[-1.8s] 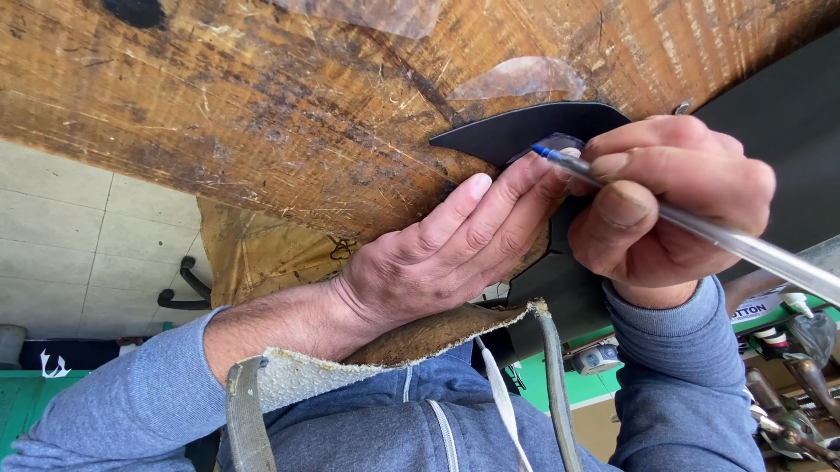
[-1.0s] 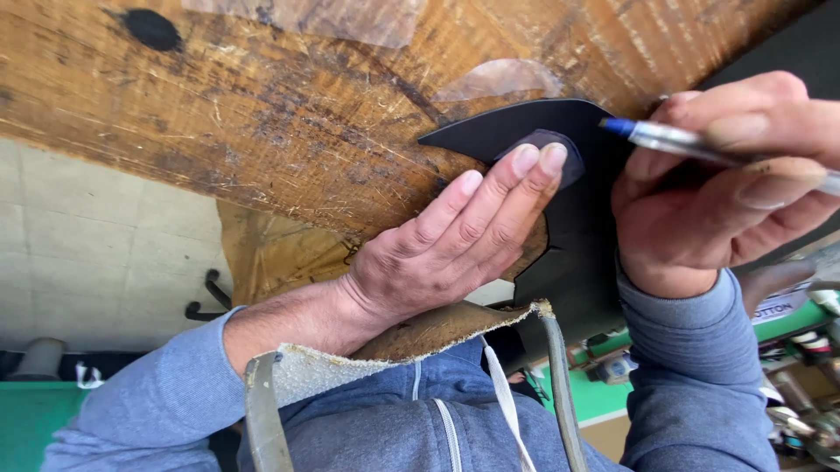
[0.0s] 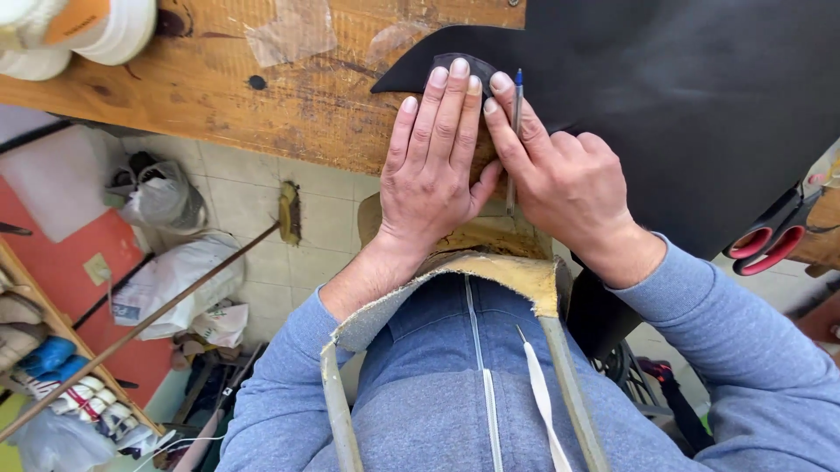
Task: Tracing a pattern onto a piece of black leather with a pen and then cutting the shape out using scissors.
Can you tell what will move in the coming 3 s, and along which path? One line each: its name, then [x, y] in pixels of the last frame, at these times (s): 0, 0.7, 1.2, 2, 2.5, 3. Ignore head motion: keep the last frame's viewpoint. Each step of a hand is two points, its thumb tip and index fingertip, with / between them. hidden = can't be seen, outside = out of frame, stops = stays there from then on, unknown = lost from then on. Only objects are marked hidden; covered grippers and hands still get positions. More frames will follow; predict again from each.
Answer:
clear ballpoint pen with blue tip: [514, 139] [518, 113] [514, 145] [507, 147] stops
small translucent plastic pattern template: [466, 72] [476, 83] [465, 79] [475, 85] stops
left hand: [502, 157]/[472, 83] [454, 122]/[438, 55] [406, 39]/[436, 49] [432, 72]/[457, 86] [433, 81]/[446, 83] [432, 80]/[448, 86]
right hand: [522, 146]/[489, 99] [535, 157]/[500, 104] stops

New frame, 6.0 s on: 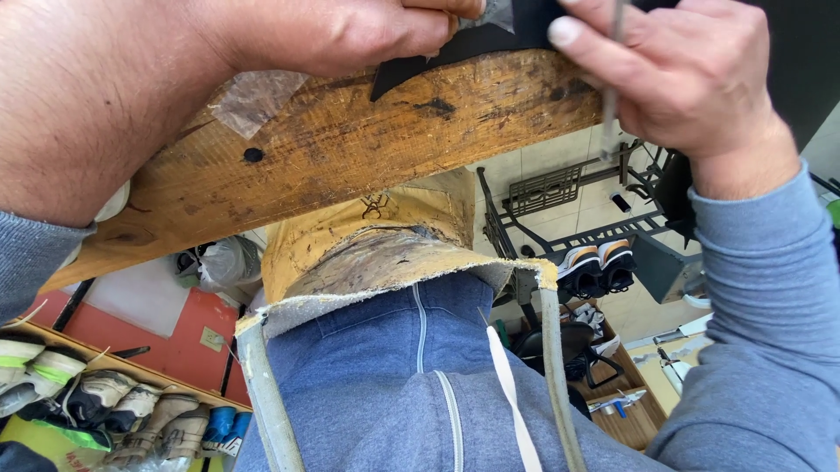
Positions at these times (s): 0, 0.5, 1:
clear ballpoint pen with blue tip: [613, 66] [562, 58] [623, 101]
right hand: [604, 52]/[561, 23] [543, 99]/[511, 66] [599, 73]/[619, 6]

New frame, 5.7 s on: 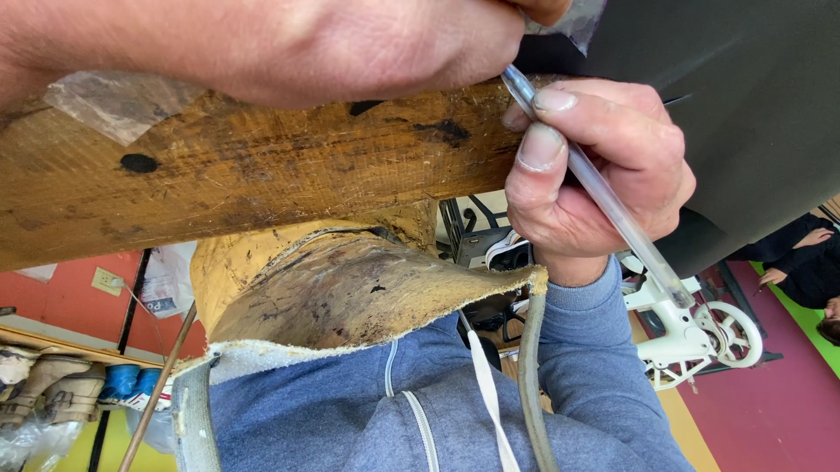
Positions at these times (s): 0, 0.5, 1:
clear ballpoint pen with blue tip: [593, 181] [587, 194] [624, 214]
right hand: [542, 125]/[555, 100] [533, 136]/[547, 110] [596, 168]/[604, 148]

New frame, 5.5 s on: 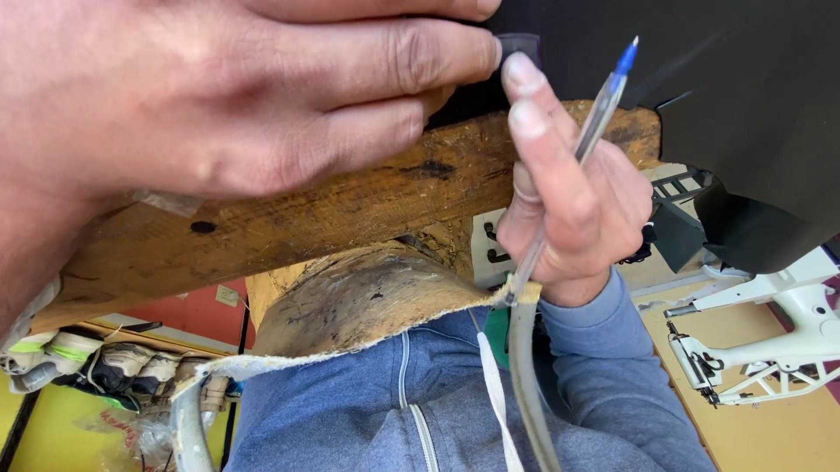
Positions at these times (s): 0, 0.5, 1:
right hand: [542, 140]/[533, 123] [539, 142]/[536, 105] [545, 132]/[534, 99]

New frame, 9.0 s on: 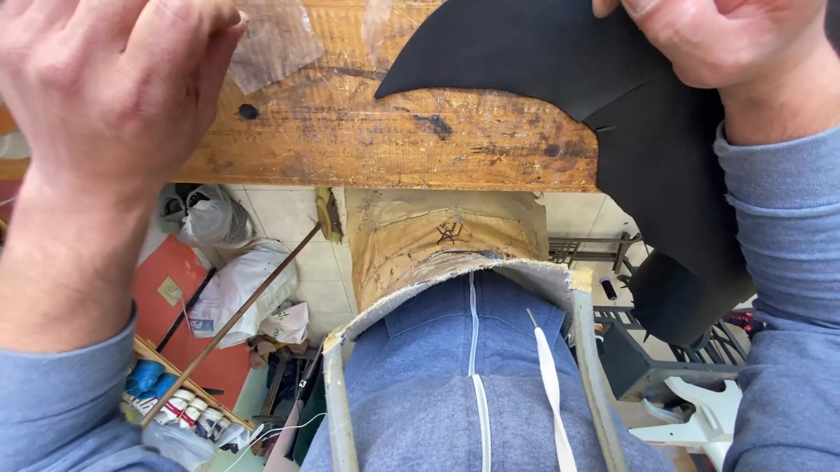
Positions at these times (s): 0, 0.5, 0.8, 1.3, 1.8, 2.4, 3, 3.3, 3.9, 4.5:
clear ballpoint pen with blue tip: hidden hidden hidden [794, 315] outside outside outside outside hidden hidden
black leather sheet: [643, 125] [643, 125] [643, 125] [643, 125] [643, 125] [643, 125] [718, 131] [718, 130] [718, 140] [712, 144]
scissors with red and black handles: hidden hidden outside outside outside outside outside outside [540, 246] [518, 186]
left hand: [236, 13]/[187, 39] outside outside [102, 393]/[108, 360] [383, 184]/[380, 155] [470, 85]/[454, 7] [471, 89]/[466, 64] [483, 147]/[472, 99] [518, 98]/[510, 82] [518, 100]/[508, 109]

